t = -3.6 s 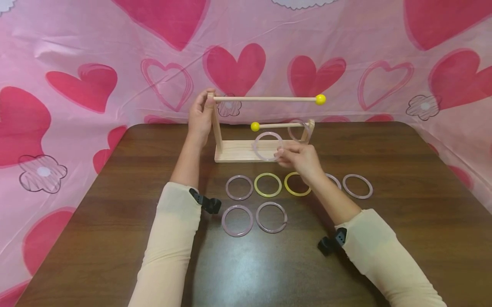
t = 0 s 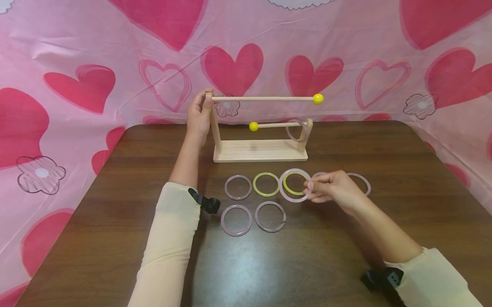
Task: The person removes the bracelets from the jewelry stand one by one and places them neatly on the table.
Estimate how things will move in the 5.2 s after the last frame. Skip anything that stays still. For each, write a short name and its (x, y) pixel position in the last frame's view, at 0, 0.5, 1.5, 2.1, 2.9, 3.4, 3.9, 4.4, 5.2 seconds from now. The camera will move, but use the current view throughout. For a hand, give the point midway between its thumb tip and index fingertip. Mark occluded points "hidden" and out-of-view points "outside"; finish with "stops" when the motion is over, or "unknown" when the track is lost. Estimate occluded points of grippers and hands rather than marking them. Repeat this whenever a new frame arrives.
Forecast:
pale pink bangle: (295, 185) (298, 195) (306, 216) stops
right hand: (308, 186) (310, 194) (316, 211) (318, 213) (321, 214) (316, 209) (313, 198) (311, 179) (311, 149)

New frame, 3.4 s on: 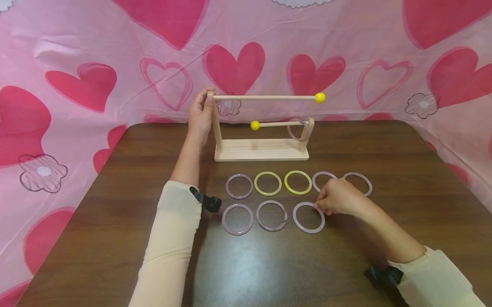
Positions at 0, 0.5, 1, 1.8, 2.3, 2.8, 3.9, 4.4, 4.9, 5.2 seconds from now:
right hand: (318, 209) (314, 197) (312, 178) (312, 149) (309, 138) (307, 132) (309, 128) (308, 126) (304, 126) (300, 125)

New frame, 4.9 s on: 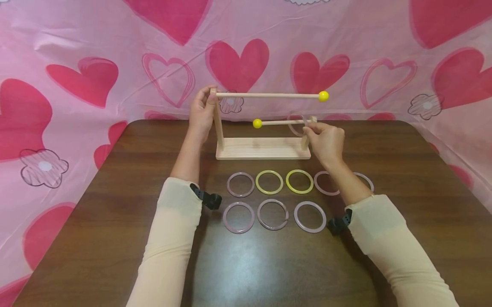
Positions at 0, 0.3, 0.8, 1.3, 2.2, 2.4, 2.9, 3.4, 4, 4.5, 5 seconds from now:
translucent mauve bangle: (297, 124) (294, 124) (288, 125) (281, 127) (276, 128) (274, 128) (269, 128) (264, 127) (261, 125) (266, 127) (268, 133)
right hand: (307, 124) (304, 124) (297, 125) (290, 127) (284, 129) (283, 129) (276, 129) (272, 127) (272, 123) (278, 127) (281, 133)

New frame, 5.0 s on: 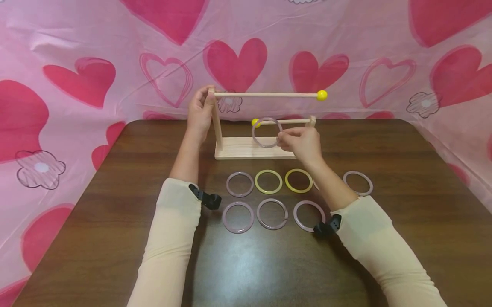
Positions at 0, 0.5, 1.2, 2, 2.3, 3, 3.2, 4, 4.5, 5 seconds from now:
translucent mauve bangle: (267, 132) (271, 139) (288, 148) (303, 152) (307, 155) (320, 159) (321, 163) (337, 180) (342, 189) (344, 203)
right hand: (280, 133) (284, 140) (302, 151) (317, 154) (321, 157) (334, 161) (336, 165) (352, 181) (359, 189) (362, 200)

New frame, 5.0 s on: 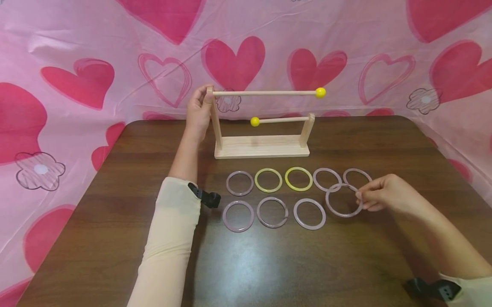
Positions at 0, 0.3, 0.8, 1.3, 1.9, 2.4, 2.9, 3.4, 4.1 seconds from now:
translucent mauve bangle: (344, 200) (344, 206) (345, 213) stops
right hand: (362, 197) (360, 203) (361, 210) (359, 209) (357, 210) (357, 209) (362, 208) (352, 187) (345, 154)

